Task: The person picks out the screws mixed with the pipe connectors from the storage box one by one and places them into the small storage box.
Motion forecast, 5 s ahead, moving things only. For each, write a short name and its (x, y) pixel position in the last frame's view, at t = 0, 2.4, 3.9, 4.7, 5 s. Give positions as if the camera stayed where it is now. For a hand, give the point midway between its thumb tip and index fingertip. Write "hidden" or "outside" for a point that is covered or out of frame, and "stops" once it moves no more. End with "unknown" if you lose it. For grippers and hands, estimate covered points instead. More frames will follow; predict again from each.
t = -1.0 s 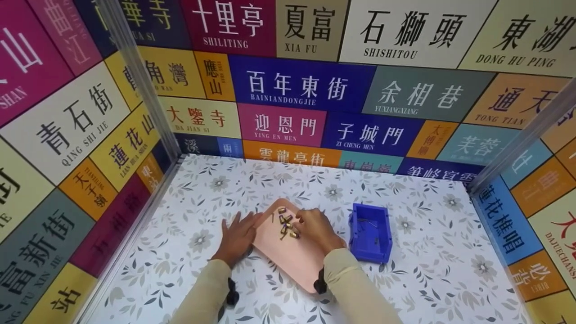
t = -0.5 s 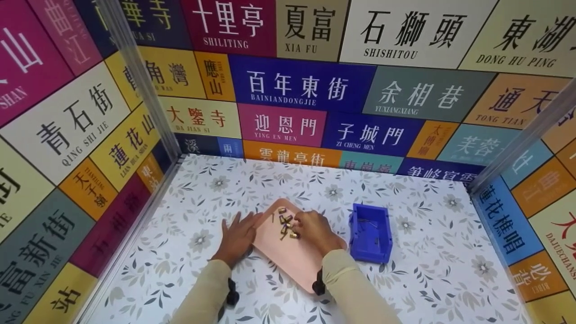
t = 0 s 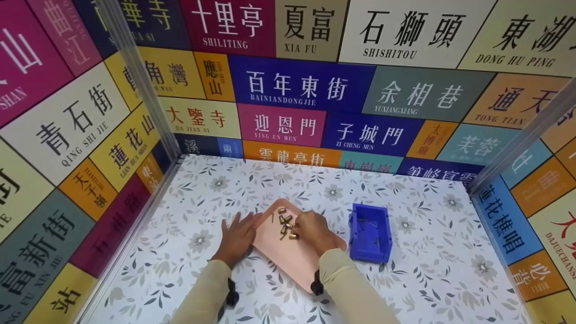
small dark screw: hidden (293, 218) (357, 205) (367, 211) hidden
right hand: (300, 225) (301, 215) (365, 202) (376, 207) (375, 207)

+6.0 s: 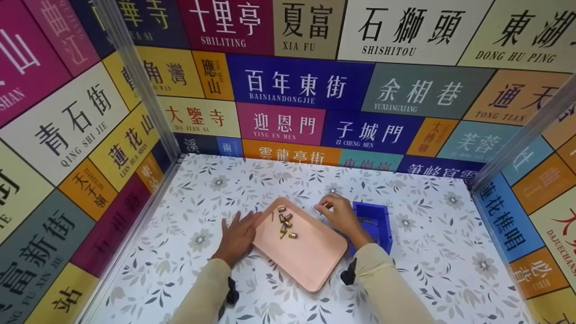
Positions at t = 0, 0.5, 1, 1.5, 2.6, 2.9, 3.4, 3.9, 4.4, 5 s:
thin metal screw: (283, 236) (283, 236) (283, 236) hidden hidden hidden hidden (303, 216) (327, 208) (356, 212)
right hand: (322, 204) (296, 214) (288, 223) (286, 229) (286, 229) (287, 228) (289, 223) (308, 213) (335, 204) (364, 206)

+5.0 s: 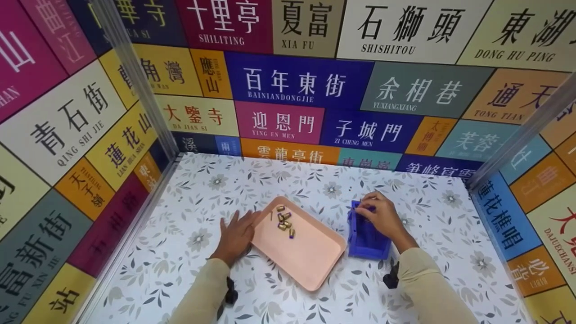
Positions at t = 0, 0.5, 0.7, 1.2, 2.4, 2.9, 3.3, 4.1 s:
right hand: (363, 205) (372, 207) (372, 207) (373, 207) (373, 208) (368, 207) (339, 204) (291, 202)

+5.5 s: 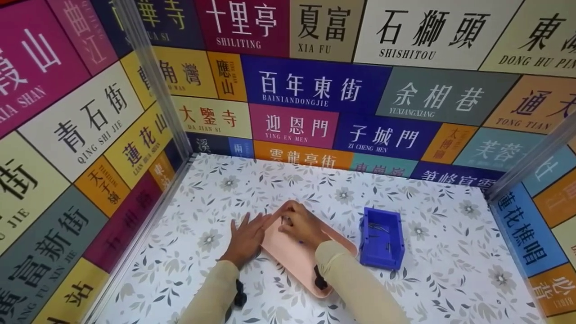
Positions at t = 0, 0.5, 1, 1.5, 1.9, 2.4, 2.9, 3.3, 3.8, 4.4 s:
thin metal screw: (281, 220) (281, 220) hidden hidden hidden hidden hidden (294, 222) (320, 215) (361, 214)

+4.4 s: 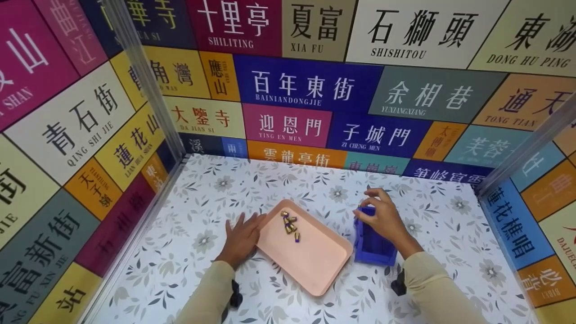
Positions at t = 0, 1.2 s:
thin metal screw: (356, 212) (379, 218)
right hand: (363, 206) (388, 212)

